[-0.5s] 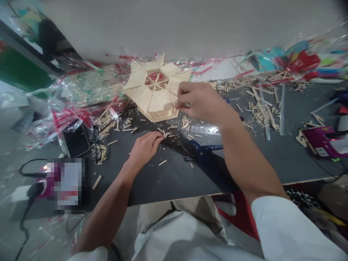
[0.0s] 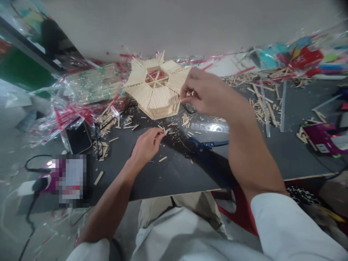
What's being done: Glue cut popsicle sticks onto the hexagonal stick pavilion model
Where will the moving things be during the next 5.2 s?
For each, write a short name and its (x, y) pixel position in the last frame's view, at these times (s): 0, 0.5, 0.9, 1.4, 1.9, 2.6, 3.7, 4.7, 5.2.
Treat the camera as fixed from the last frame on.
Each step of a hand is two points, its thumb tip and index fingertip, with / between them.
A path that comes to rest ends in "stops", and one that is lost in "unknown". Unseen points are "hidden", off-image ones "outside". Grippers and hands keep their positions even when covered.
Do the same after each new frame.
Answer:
long thin wooden stick: (152, 140) (156, 141) (159, 142) (166, 141) (185, 129) (186, 126) (188, 125) (176, 128) (162, 137)
left hand: (162, 135)/(163, 136) (166, 135)/(165, 140) (168, 137)/(168, 142) (176, 124)/(172, 132) (183, 104)/(189, 109) (182, 106)/(187, 112) (182, 104)/(182, 108) (182, 118)/(182, 121) (174, 136)/(174, 142)
right hand: (184, 99)/(183, 102) (177, 103)/(175, 103) (179, 102)/(177, 105) (193, 78)/(201, 82) (184, 88)/(184, 89) (179, 94)/(180, 94) (180, 94)/(180, 93) (185, 118)/(186, 118) (175, 135)/(177, 133)

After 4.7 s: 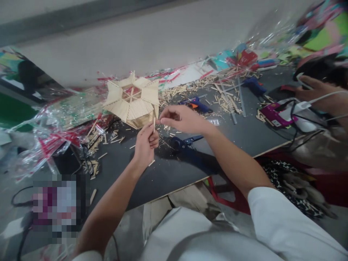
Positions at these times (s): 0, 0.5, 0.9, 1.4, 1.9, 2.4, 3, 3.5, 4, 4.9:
long thin wooden stick: (154, 133) (145, 143) (145, 144) (143, 149) stops
left hand: (157, 124)/(158, 126) (156, 140)/(158, 146) (155, 141)/(159, 146) (154, 143)/(158, 148) (154, 144)/(157, 149) stops
right hand: (158, 123)/(161, 122) (155, 139)/(158, 137) (156, 139)/(159, 139) stops

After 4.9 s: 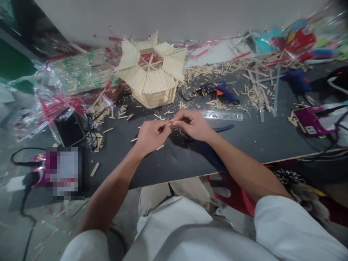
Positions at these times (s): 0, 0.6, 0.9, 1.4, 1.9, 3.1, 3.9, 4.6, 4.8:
blue cutting pliers: (204, 148) (204, 148) (202, 143) (202, 137) (182, 131) (181, 134) (182, 134) (181, 153) (177, 166)
long thin wooden stick: (154, 130) (157, 126) (155, 126) (157, 127) (155, 130) (154, 132) (155, 133) (154, 159) (155, 175)
left hand: (167, 126)/(167, 135) (166, 123)/(170, 122) (161, 124)/(167, 125) (163, 126)/(170, 123) (167, 126)/(169, 125) (165, 128)/(169, 125) (165, 129)/(169, 126) (166, 148)/(167, 148) (165, 165)/(168, 164)
right hand: (171, 123)/(173, 125) (180, 116)/(180, 116) (200, 153)/(206, 125) (203, 137)/(209, 149) (187, 139)/(186, 147) (184, 141)/(183, 148) (185, 140)/(185, 149) (181, 150)/(194, 169) (178, 165)/(200, 184)

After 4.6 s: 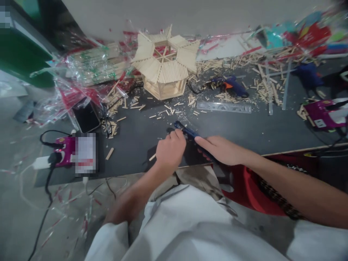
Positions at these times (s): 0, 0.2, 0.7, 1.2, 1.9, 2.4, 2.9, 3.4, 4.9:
blue cutting pliers: (193, 137) (189, 148) (189, 151) (189, 151) (193, 138) (196, 126) stops
long thin wooden stick: (164, 146) (165, 161) (163, 164) (159, 167) (159, 131) (157, 117) (161, 117) (162, 116) (164, 116)
short cut wooden stick piece: hidden (170, 136) (170, 136) (170, 136) (175, 125) (168, 108) (173, 109) (174, 112) (180, 114)
left hand: (176, 135)/(177, 137) (175, 151)/(177, 152) (173, 157)/(176, 155) (172, 156)/(174, 154) (181, 126)/(177, 130) (174, 109)/(174, 109) (176, 112)/(174, 106) (175, 112)/(174, 108) (178, 118)/(180, 111)
right hand: (192, 136)/(203, 155) (189, 149)/(209, 168) (190, 155)/(208, 172) (192, 153)/(206, 168) (194, 144)/(207, 143) (195, 133)/(205, 123) (177, 116)/(174, 109) (175, 119)/(176, 114) (180, 117)/(183, 110)

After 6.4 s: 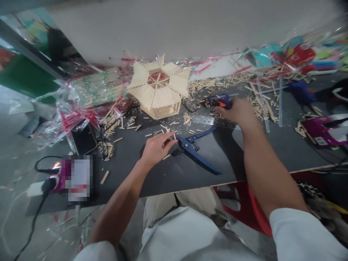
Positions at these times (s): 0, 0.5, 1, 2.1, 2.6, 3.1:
blue hot glue gun with orange trigger: (221, 102) (241, 67) (250, 35) (203, 65) (203, 63) (204, 59)
right hand: (216, 109)/(227, 108) (232, 85)/(248, 75) (230, 65)/(245, 47) (210, 79)/(206, 70) (210, 77)/(206, 70) (209, 76)/(207, 68)

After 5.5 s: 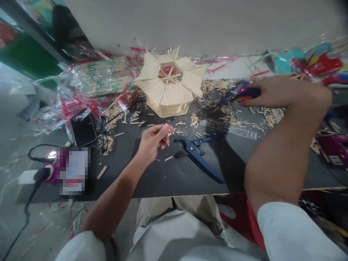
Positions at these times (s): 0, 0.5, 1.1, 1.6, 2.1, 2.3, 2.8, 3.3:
blue hot glue gun with orange trigger: (243, 92) (238, 102) (238, 102) hidden hidden hidden hidden hidden
short cut wooden stick piece: (169, 130) (170, 129) (174, 121) (192, 95) (191, 95) (191, 93) (191, 95) (192, 96)
right hand: (234, 103)/(248, 100) (173, 132)/(170, 134) (175, 125)/(173, 124) (192, 101)/(191, 96) (190, 101)/(188, 98) (193, 101)/(189, 96) (193, 101)/(191, 100) (196, 101)/(200, 105)

